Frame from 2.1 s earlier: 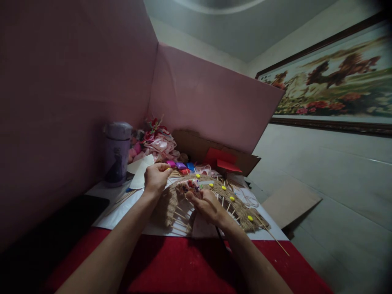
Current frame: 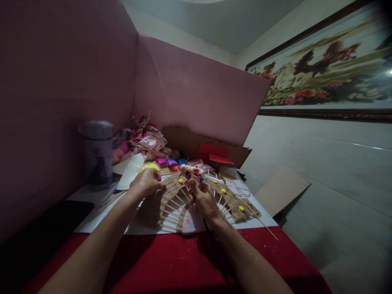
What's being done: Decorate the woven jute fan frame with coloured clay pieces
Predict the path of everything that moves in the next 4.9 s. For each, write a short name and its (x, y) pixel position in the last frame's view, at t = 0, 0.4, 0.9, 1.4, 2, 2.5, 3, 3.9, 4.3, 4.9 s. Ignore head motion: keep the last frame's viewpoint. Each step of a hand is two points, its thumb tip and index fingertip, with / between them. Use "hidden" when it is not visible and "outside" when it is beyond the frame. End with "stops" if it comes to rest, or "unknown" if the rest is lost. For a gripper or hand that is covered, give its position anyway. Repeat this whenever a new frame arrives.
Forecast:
floral-patterned hot glue gun: (194, 173) (193, 173) (193, 172) (194, 172) (195, 172) (195, 171) (195, 171) (201, 176) (199, 176) (203, 174)
right hand: (190, 180)/(190, 196) (190, 180)/(191, 197) (190, 180)/(192, 196) (190, 181)/(192, 197) (190, 180)/(194, 199) (191, 180)/(194, 198) (191, 179)/(194, 200) (190, 186)/(189, 186) stops

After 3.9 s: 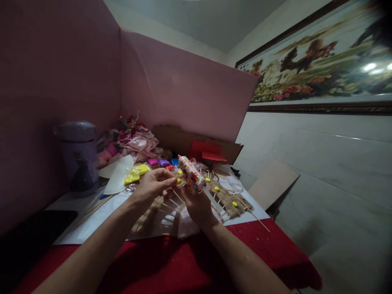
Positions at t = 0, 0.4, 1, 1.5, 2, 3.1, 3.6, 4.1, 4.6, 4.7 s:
floral-patterned hot glue gun: (192, 175) (189, 175) (193, 173) (196, 170) (207, 167) (203, 168) (211, 168) (181, 176) (167, 204) (173, 196)
small yellow clay ball: (179, 180) (179, 182) (172, 179) (175, 179) (170, 172) (146, 164) (139, 162) (143, 164) (138, 163) hidden
left hand: (179, 179)/(175, 180) (180, 182)/(176, 183) (173, 176)/(169, 175) (177, 174)/(172, 183) (173, 174)/(169, 178) (148, 158)/(149, 160) (143, 158)/(144, 162) (150, 164)/(145, 161) (147, 161)/(142, 162) (144, 156)/(140, 164)
right hand: (180, 186)/(180, 186) (179, 185)/(178, 184) (179, 185)/(179, 187) (180, 181)/(178, 181) (192, 175)/(187, 179) (189, 178)/(185, 183) (196, 175)/(191, 181) (169, 191)/(169, 197) (161, 216)/(158, 216) (168, 211)/(167, 211)

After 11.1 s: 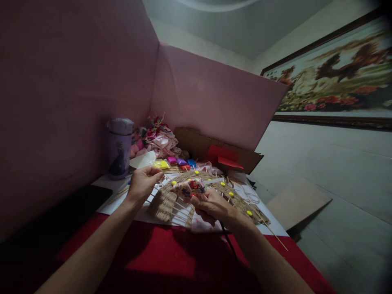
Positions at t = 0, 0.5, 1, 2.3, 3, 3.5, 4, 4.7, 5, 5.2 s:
floral-patterned hot glue gun: (192, 189) (191, 192) (189, 197) (189, 197) (190, 197) (189, 196) (197, 183) (200, 181) stops
left hand: (166, 173)/(163, 174) (166, 173)/(163, 175) (168, 175)/(165, 177) (169, 175)/(166, 177) (169, 174)/(165, 177) (168, 174)/(166, 177) (174, 189)/(173, 187) (172, 198)/(175, 198) stops
right hand: (190, 199)/(203, 212) (190, 196)/(197, 217) (188, 203)/(201, 219) (188, 202)/(200, 222) (188, 202)/(199, 222) (193, 198)/(189, 217) (208, 184)/(193, 201) (209, 181)/(195, 195) stops

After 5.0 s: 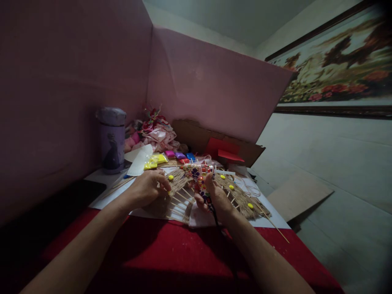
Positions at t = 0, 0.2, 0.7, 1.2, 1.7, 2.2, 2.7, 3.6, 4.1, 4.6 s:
left hand: (169, 192)/(171, 192) (168, 193)/(170, 193) (171, 189)/(174, 187) (166, 184)/(161, 168) (170, 189)/(164, 168) (170, 189)/(162, 166) (168, 181)/(163, 174) (168, 190)/(169, 193) (170, 185)/(169, 187) (169, 189)/(161, 190)

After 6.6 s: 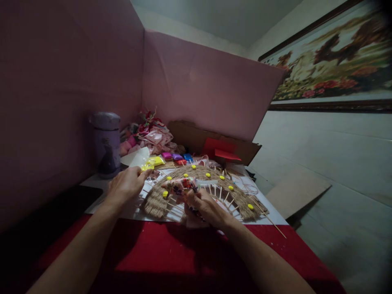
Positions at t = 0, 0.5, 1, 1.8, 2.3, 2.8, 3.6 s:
floral-patterned hot glue gun: (184, 188) (192, 177) (184, 184) (219, 165) (202, 162) (198, 167) (182, 190)
small yellow clay ball: (169, 178) hidden hidden (183, 170) (181, 165) (180, 167) (177, 171)
small yellow clay ball: (165, 194) (174, 184) (176, 185) (180, 185) (177, 178) hidden hidden
woven jute fan frame: (200, 189) (206, 189) (208, 188) (212, 185) (210, 181) (208, 182) (206, 185)
left hand: (152, 171)/(143, 182) (160, 164)/(156, 174) unknown
right hand: (188, 190)/(194, 213) (198, 178)/(192, 198) (189, 189)/(195, 212) (226, 166)/(209, 172) (203, 162)/(193, 175) (199, 170)/(192, 186) (185, 194)/(196, 214)

